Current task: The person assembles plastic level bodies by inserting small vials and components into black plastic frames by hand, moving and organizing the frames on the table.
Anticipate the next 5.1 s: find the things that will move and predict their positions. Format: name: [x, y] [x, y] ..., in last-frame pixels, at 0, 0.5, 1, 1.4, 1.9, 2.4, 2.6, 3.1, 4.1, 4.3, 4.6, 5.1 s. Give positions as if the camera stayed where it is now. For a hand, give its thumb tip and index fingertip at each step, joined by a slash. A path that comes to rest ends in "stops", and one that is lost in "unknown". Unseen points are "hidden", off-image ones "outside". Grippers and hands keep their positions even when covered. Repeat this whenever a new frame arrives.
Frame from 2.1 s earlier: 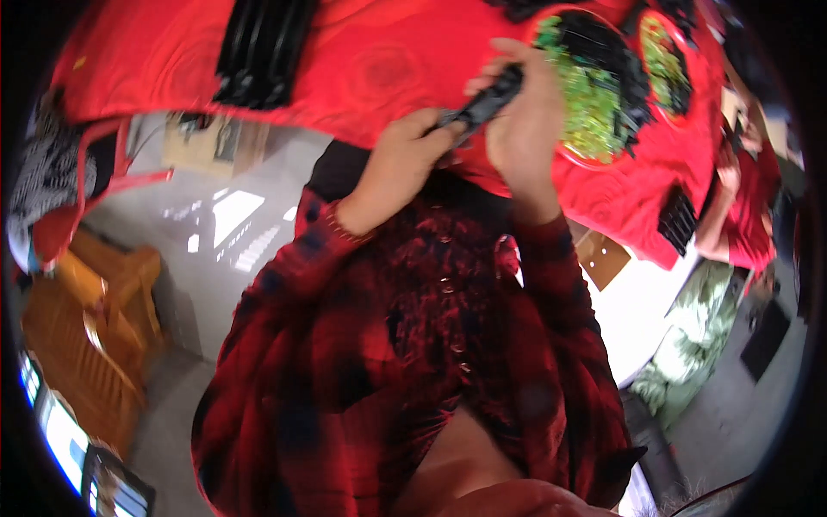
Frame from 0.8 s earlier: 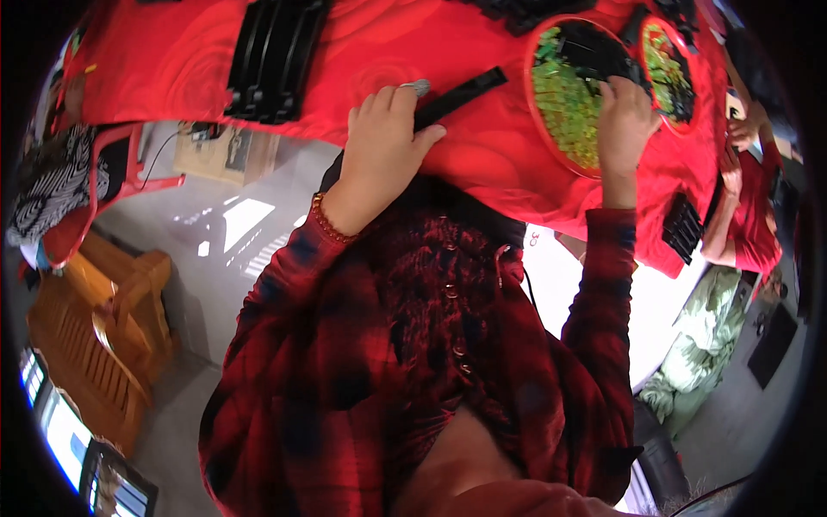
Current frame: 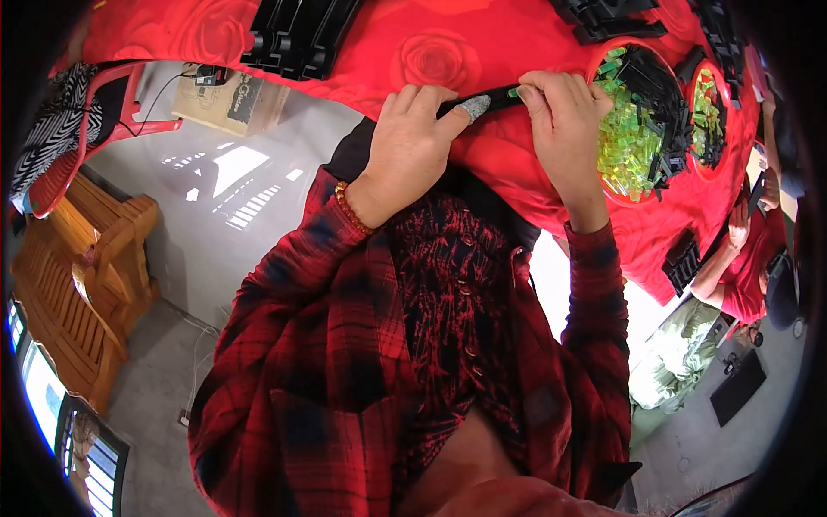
left hand: [450, 127]/[460, 115] [447, 129]/[464, 115] [455, 129]/[479, 110] stops
right hand: [521, 90]/[526, 83] [516, 96]/[522, 87] [516, 97]/[519, 89] [513, 95]/[519, 86] [524, 103]/[518, 91] [522, 104]/[517, 88] [521, 102]/[519, 86] [525, 102]/[521, 84] [517, 93]/[518, 83] [521, 98]/[521, 86] [525, 99]/[519, 86] [529, 105]/[518, 88]

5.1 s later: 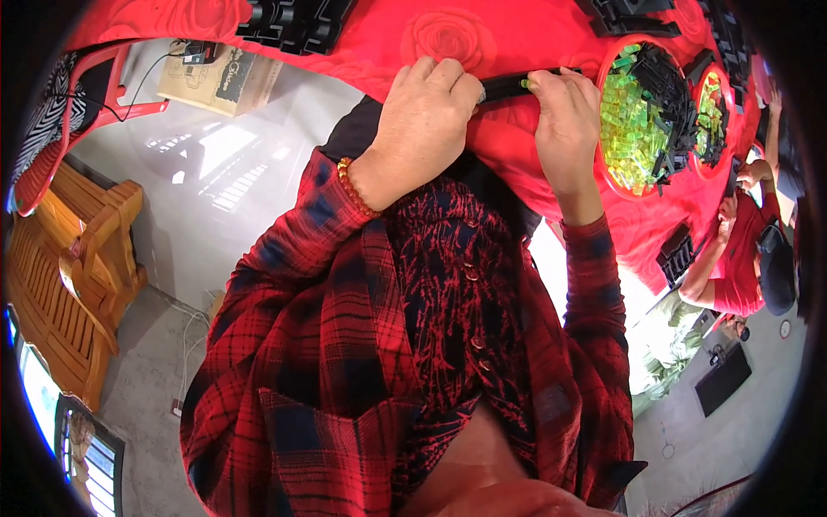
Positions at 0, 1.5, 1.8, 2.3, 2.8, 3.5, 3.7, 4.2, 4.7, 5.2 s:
black plastic level frame: [494, 89] [492, 87] [491, 87] [494, 87] [520, 105] [527, 186] [515, 196] [502, 199] [499, 199] [497, 211]
left hand: [464, 109]/[470, 91] [462, 106]/[467, 88] [461, 108]/[466, 89] [461, 105]/[460, 94] [479, 133]/[473, 115] [497, 207]/[502, 180] [491, 202]/[491, 198] [488, 197]/[492, 197] [485, 197]/[491, 189] [489, 208]/[496, 202]
right hand: [542, 92]/[533, 74] [537, 83]/[536, 70] [536, 84]/[532, 67] [552, 88]/[552, 72] [659, 140]/[664, 129] [598, 147]/[601, 115] [582, 162]/[592, 123] [559, 188]/[570, 148] [548, 187]/[554, 156] [546, 198]/[550, 171]

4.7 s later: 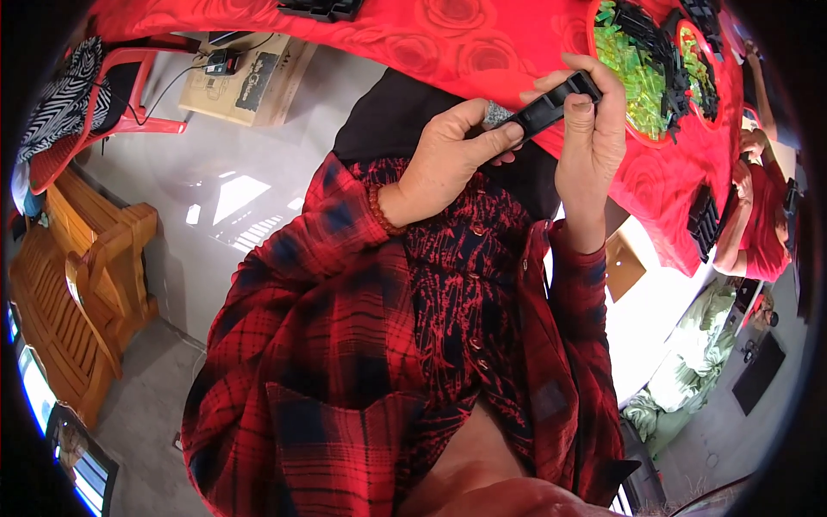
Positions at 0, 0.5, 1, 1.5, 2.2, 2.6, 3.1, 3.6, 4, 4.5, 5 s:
black plastic level frame: [527, 123] [528, 135] [526, 131] [516, 139] [507, 116] [504, 119] [501, 118] [505, 118] [510, 115] stops
left hand: [513, 130]/[517, 128] [519, 141]/[525, 141] [513, 141]/[515, 142] [495, 122]/[528, 135] [486, 106]/[511, 117] [498, 126]/[504, 134] [500, 129]/[491, 135] [506, 129]/[504, 131] [507, 128]/[500, 123] [508, 126]/[491, 122] [505, 122]/[503, 125]
right hand: [571, 89]/[566, 61] [572, 99]/[567, 71] [571, 89]/[562, 62] [576, 80]/[565, 66] [519, 128]/[526, 99] [521, 124]/[522, 108] [515, 122]/[517, 111] [519, 121]/[520, 116] [523, 121]/[528, 114] [525, 121]/[525, 114] [565, 111]/[587, 95]

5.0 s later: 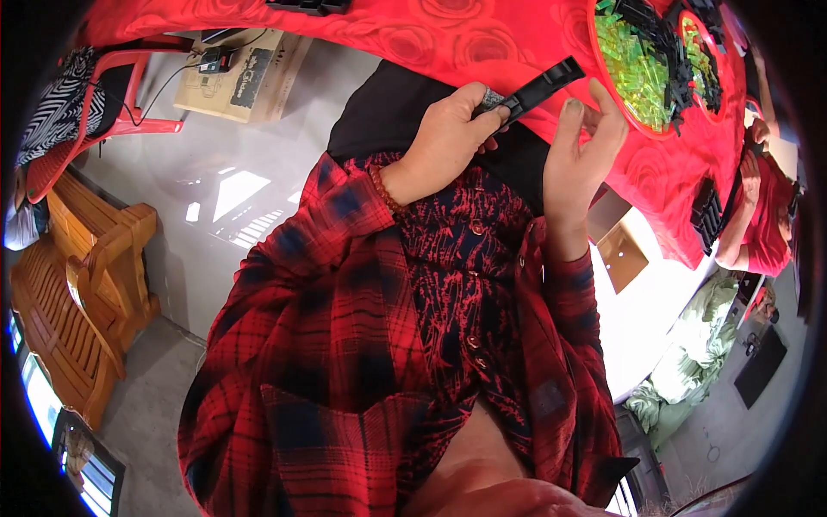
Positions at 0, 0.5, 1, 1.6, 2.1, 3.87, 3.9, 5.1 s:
black plastic level frame: [512, 107] [517, 115] [520, 135] [515, 124] [506, 108] [503, 107] [504, 109] [501, 115]
left hand: [505, 113]/[503, 116] [506, 121]/[506, 123] [514, 136]/[508, 141] [505, 136]/[513, 134] [496, 125]/[486, 117] [495, 124]/[491, 107] [496, 124]/[492, 107] [501, 124]/[486, 118]
right hand: [567, 102]/[589, 86] [557, 92]/[564, 81] [553, 121]/[574, 97] [566, 96]/[575, 82] [511, 109]/[516, 100] [517, 127]/[520, 126] stops

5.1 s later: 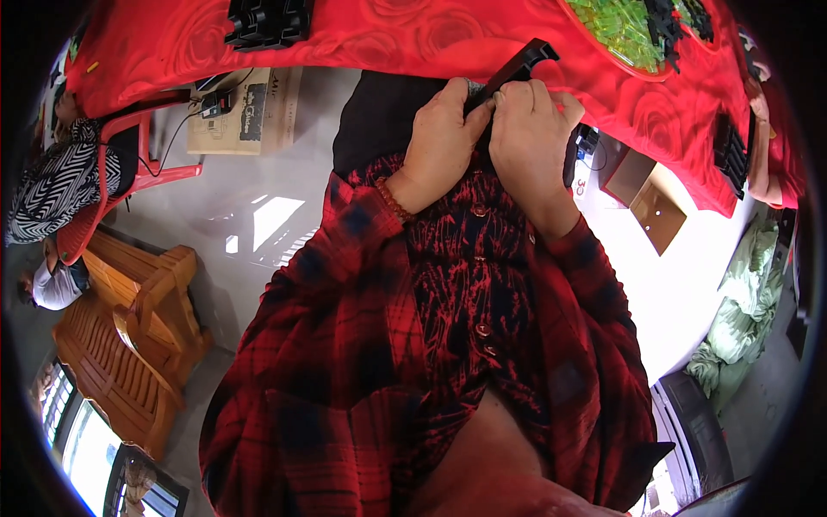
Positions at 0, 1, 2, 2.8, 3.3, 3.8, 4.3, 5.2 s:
black plastic level frame: [485, 96] [495, 102] [502, 111] [503, 94] [510, 104] [518, 107] [514, 106] [501, 84]
left hand: [487, 104]/[473, 102] [491, 109]/[486, 114] [498, 113]/[498, 118] [503, 97]/[508, 101] [505, 106]/[509, 106] [517, 107]/[520, 111] [486, 71]/[530, 99] [497, 95]/[509, 94]
right hand: [504, 103]/[504, 98] [542, 50]/[535, 34] [559, 67]/[552, 47] [562, 41]/[553, 22] [566, 62]/[562, 34] [580, 67]/[573, 40] [575, 32]/[566, 16] [544, 27]/[540, 14]

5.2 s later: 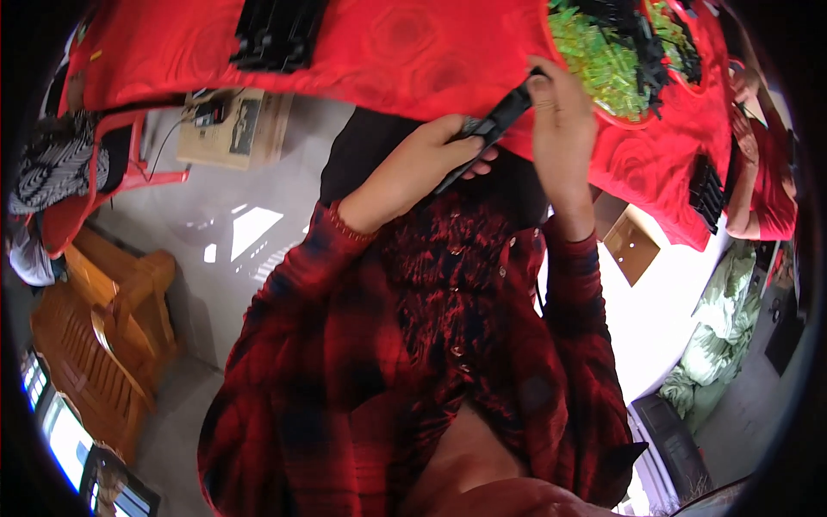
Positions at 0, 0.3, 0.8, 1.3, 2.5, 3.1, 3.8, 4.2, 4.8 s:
black plastic level frame: [486, 132] [450, 96] [459, 76] stops
left hand: [481, 143]/[492, 141] [447, 100]/[439, 100] [457, 79]/[445, 66] [453, 76]/[442, 60] [432, 110]/[442, 98] [434, 108]/[444, 96] [436, 110]/[453, 89] stops
right hand: [532, 80]/[531, 65] [571, 61]/[577, 50] [612, 55]/[615, 51] [576, 52]/[572, 40] [495, 69]/[496, 58] [488, 73]/[490, 63] [487, 72]/[486, 59] [493, 70]/[493, 59] [486, 69]/[490, 58]

